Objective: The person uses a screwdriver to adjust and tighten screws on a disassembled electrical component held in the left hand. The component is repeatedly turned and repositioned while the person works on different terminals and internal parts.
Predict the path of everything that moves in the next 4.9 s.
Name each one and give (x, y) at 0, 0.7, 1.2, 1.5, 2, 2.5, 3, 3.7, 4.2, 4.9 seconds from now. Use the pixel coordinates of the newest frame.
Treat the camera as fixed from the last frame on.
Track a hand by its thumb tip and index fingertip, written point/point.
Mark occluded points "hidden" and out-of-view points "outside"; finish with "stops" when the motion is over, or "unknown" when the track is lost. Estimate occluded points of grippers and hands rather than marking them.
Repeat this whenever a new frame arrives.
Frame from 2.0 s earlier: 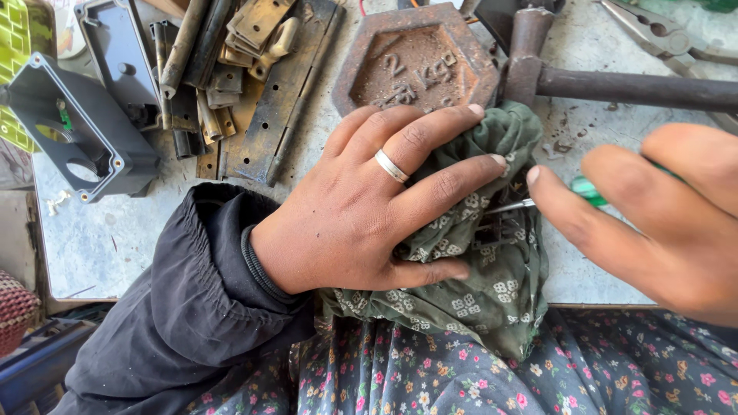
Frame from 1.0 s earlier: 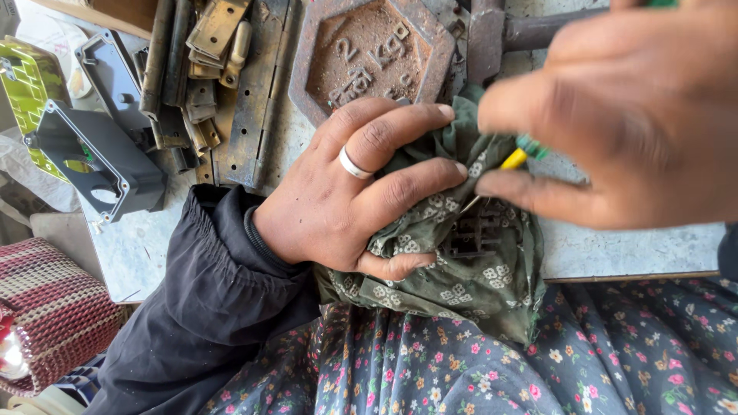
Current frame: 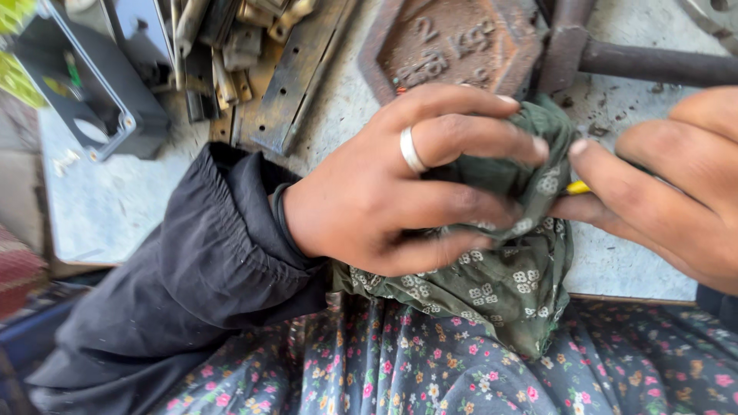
green-handled screwdriver with yellow collar: (578, 188) (622, 170) (655, 156) (680, 128) outside (685, 169) outside outside outside outside
green patterned cloth: (490, 254) (472, 256) (469, 258) (516, 231) (529, 235) (514, 248) (509, 212) (516, 237) (496, 234) (505, 257)
black electrical component with metal terminals: (517, 233) (489, 236) (503, 213) (542, 185) (554, 174) (603, 124) (700, 17) (600, 99) (590, 84) (596, 133)
left hand: (480, 240)/(502, 207) (461, 242)/(513, 160) (463, 233)/(495, 108) (487, 218)/(493, 79) (487, 207)/(547, 42) (532, 164)/(532, 29) outside (479, 158)/(516, 64) (448, 156)/(449, 102) (515, 43)/(618, 77)
right hand: (578, 198)/(585, 152) (655, 179)/(654, 121) (638, 179)/(658, 122) (646, 151)/(702, 94) (553, 185)/(598, 123) (601, 159)/(656, 80) outside (701, 94)/(643, 71) (711, 116)/outside (683, 99)/(665, 19)

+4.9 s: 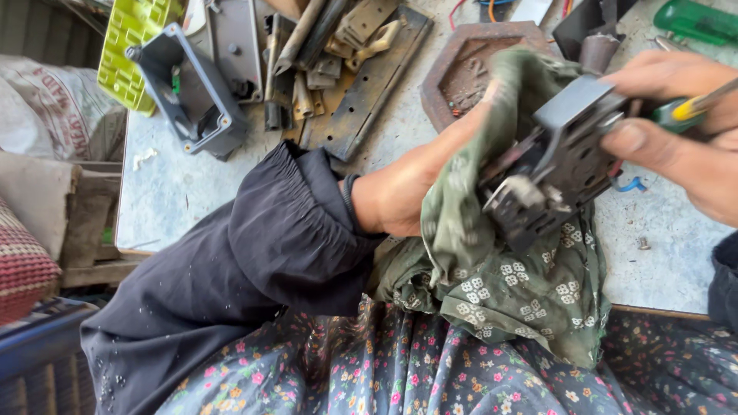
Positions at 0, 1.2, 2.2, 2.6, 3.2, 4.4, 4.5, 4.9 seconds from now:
green-handled screwdriver with yellow collar: (685, 111) outside (707, 91) (666, 128) (672, 102) (683, 99) (679, 104) (655, 150)
green patterned cloth: (496, 259) (494, 215) (485, 233) (473, 226) (471, 227) (470, 201) (474, 202) (487, 194)
black electrical component with metal terminals: (553, 161) outside (545, 67) (521, 117) (509, 98) (493, 106) (497, 110) (495, 115)
left hand: (493, 100)/(565, 128) (471, 74)/(515, 46) (489, 135)/(554, 34) (444, 172)/(482, 125) (462, 196)/(461, 10) (466, 171)/(473, 12) (460, 169)/(480, 20) (463, 173)/(494, 22)
right hand: (603, 136)/(586, 91) (707, 48)/outside (619, 110)/(599, 59) (581, 145)/(580, 83) (599, 129)/(628, 56) (696, 143)/(671, 85) (698, 144)/(679, 84) (667, 186)/(658, 128)

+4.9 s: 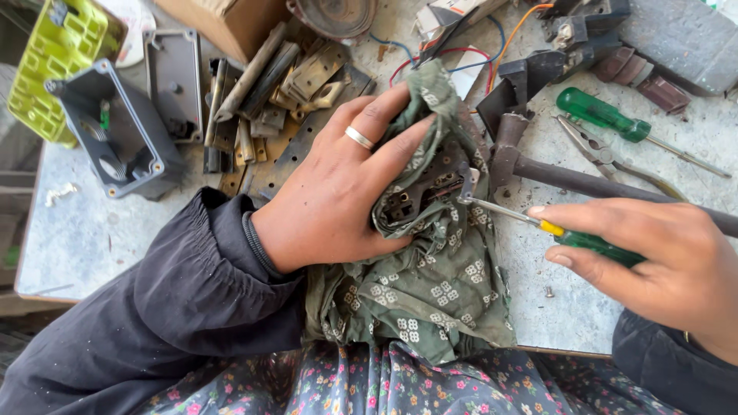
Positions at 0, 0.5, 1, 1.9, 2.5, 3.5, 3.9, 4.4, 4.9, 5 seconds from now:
green-handled screwdriver with yellow collar: (551, 228) (503, 218) (527, 162) (536, 216) (545, 166) (572, 204) (545, 175) (568, 175) (547, 206) (555, 200)
green patterned cloth: (421, 259) (419, 269) (395, 275) (418, 263) (430, 265) (419, 274) (422, 275) (408, 273) stops
black electrical component with metal terminals: (429, 190) (432, 193) (422, 194) (421, 168) (436, 175) (458, 206) (459, 204) (447, 206) (457, 209) (456, 209)
left hand: (402, 235)/(429, 118) (413, 237)/(440, 123) (399, 241)/(425, 123) (387, 215)/(415, 99) (389, 226)/(429, 105) (408, 186)/(424, 151) (418, 199)/(437, 166) (391, 171)/(408, 154) (401, 166)/(426, 165) (400, 168)/(423, 163)
right hand: (560, 258)/(553, 212) (478, 230)/(490, 181) (499, 186)/(508, 172) (492, 216)/(504, 173) (504, 185)/(510, 147) (520, 195)/(530, 167) (527, 184)/(501, 200) (531, 198)/(527, 151) (504, 208)/(514, 158) (507, 204)/(513, 162)

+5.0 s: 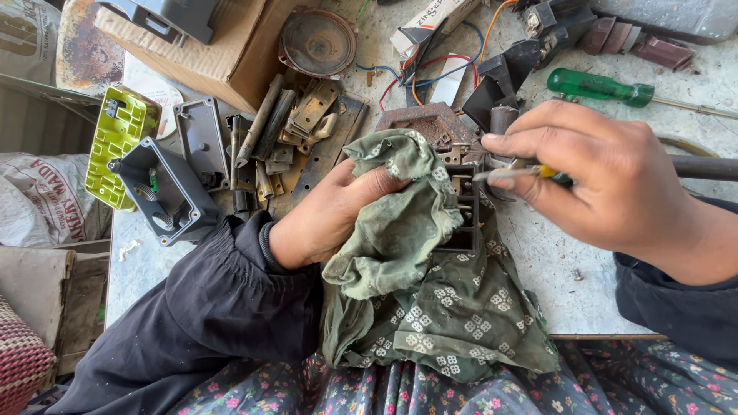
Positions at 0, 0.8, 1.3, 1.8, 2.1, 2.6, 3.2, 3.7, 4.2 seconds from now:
green-handled screwdriver with yellow collar: (545, 172) (539, 147) (553, 130) (565, 136) (577, 139) (513, 208) (517, 189) (519, 175) (525, 193)
green patterned cloth: (421, 271) (425, 273) (424, 276) (439, 292) (434, 286) (439, 291) (423, 283) (417, 283) (417, 278)
black electrical component with metal terminals: (459, 198) (451, 197) (438, 190) (444, 215) (427, 207) (441, 210) (457, 207) (456, 167) (456, 200)
left hand: (395, 172)/(421, 162) (404, 204)/(425, 165) (400, 239)/(435, 157) (418, 290)/(443, 163) (420, 289)/(427, 144) (446, 267)/(434, 139) (429, 251)/(421, 140) (442, 261)/(417, 128) (450, 251)/(418, 182)
right hand: (500, 185)/(496, 144) (516, 179)/(481, 159) (525, 171)/(494, 145) (526, 178)/(497, 145) (525, 178)/(532, 122) (474, 218)/(480, 195) (488, 207)/(488, 174) (571, 203)/(528, 165) (586, 224)/(538, 192)

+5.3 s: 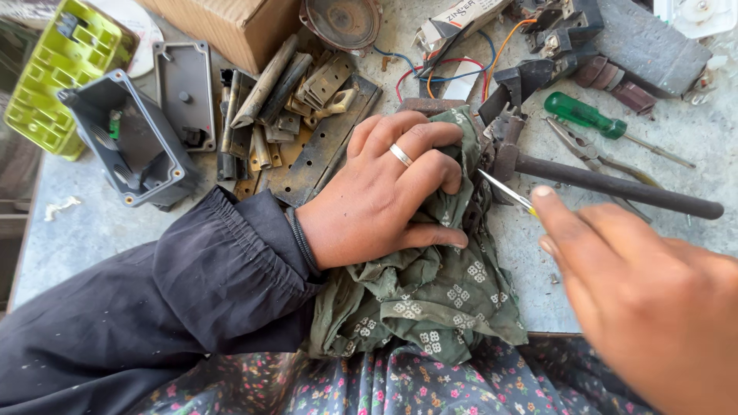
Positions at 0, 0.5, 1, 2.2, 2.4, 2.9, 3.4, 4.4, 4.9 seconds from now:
green-handled screwdriver with yellow collar: (530, 209) (567, 218) (559, 198) (525, 230) (526, 232) (517, 227) (556, 177) (517, 149) (553, 167)
green patterned cloth: (421, 271) (431, 271) (446, 259) (443, 287) (441, 289) (435, 288) (453, 248) (425, 241) (430, 243)
black electrical component with metal terminals: (479, 196) (490, 144) (439, 156) (450, 222) (449, 225) (450, 228) (443, 157) (417, 128) (421, 145)
left hand: (458, 247)/(446, 183) (454, 264)/(461, 152) (425, 240)/(430, 104) (406, 293)/(461, 151) (407, 290)/(462, 154) (407, 282)/(467, 162) (423, 220)/(452, 120) (350, 100)/(423, 150) (372, 86)/(441, 133)
right hand: (554, 254)/(540, 197) (577, 252)/(564, 196) (583, 239)/(569, 177) (589, 272)/(544, 225) (589, 275)/(542, 229) (582, 268)/(527, 227) (569, 203)/(551, 159) (573, 199)/(539, 150) (579, 208)/(537, 160)

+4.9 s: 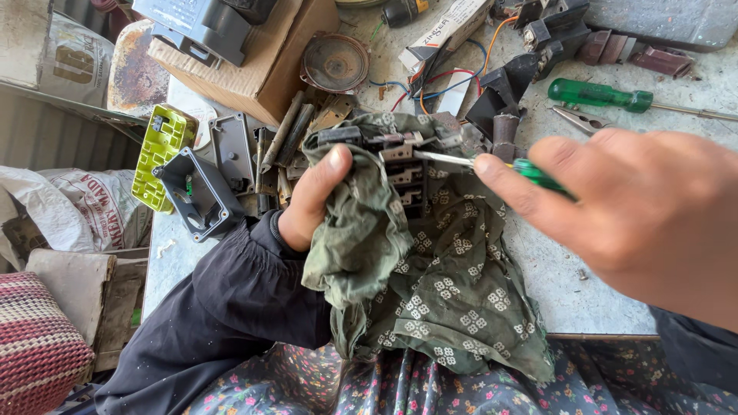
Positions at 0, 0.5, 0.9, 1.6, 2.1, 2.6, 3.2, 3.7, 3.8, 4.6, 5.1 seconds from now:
green-handled screwdriver with yellow collar: (513, 166) (479, 147) (478, 142) (474, 156) (520, 178) (481, 168) (474, 187) (486, 157) (491, 148) (495, 145) (494, 158)
green patterned cloth: (415, 254) (409, 253) (395, 246) (394, 248) (416, 256) (418, 251) (389, 251) (405, 247) (406, 247) (402, 256) (418, 267)
black electrical component with metal terminals: (392, 167) (382, 167) (380, 145) (368, 141) (396, 178) (398, 161) (360, 170) (418, 135) (416, 142) (419, 163) (424, 184)
left hand: (333, 131)/(415, 152) (295, 121)/(394, 134) (287, 108)/(328, 153) (308, 152)/(377, 146) (399, 229)/(420, 150) (334, 135)/(403, 153) (293, 115)/(368, 113) (332, 127)/(400, 138) (342, 134)/(408, 151) (350, 144)/(414, 160) (377, 154)/(438, 170)
right hand: (557, 202)/(489, 163) (505, 172)/(474, 135) (488, 173)/(472, 127) (535, 171)/(482, 150) (562, 208)/(499, 176) (497, 197)/(484, 161) (488, 212)/(468, 175) (474, 186)/(472, 171) (474, 181)/(476, 168) (478, 177)/(463, 148) (486, 185)/(488, 160)

